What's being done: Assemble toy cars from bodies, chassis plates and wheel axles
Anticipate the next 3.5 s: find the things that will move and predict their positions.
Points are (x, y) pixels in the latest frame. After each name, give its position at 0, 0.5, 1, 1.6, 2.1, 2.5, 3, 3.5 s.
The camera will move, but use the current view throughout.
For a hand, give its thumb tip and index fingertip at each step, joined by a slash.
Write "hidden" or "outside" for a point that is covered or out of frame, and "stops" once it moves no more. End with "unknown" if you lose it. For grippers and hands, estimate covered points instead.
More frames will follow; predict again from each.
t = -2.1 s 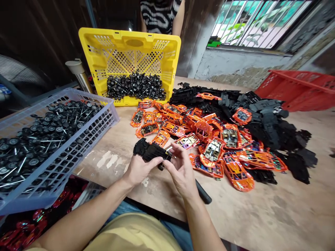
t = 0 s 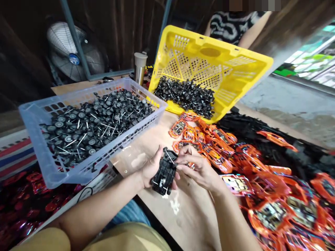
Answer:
black chassis plate: (165, 172) (178, 183) (178, 187) (179, 192) (175, 182) (174, 176) (183, 180) (177, 173)
orange toy car body: (200, 164) (200, 164) (200, 164) (200, 164) (200, 164) (195, 168) (193, 182) (215, 178)
metal axle with black wheels: (170, 158) (187, 168) (186, 175) (185, 179) (181, 170) (179, 164) hidden hidden
metal axle with black wheels: (160, 185) (173, 198) (173, 201) (174, 207) (170, 197) (173, 190) hidden hidden
left hand: (160, 144)/(182, 167) (172, 153)/(195, 183) (178, 158)/(195, 186) (182, 165)/(196, 189) (176, 160)/(188, 177) (175, 157)/(182, 163) (187, 161)/(194, 164) (177, 157)/(183, 163)
right hand: (177, 168)/(174, 166) (191, 179)/(188, 176) (194, 188)/(188, 179) (195, 191)/(196, 183) (206, 165)/(208, 167) (196, 162)/(206, 162) (202, 192)/(200, 176) (221, 190)/(222, 175)

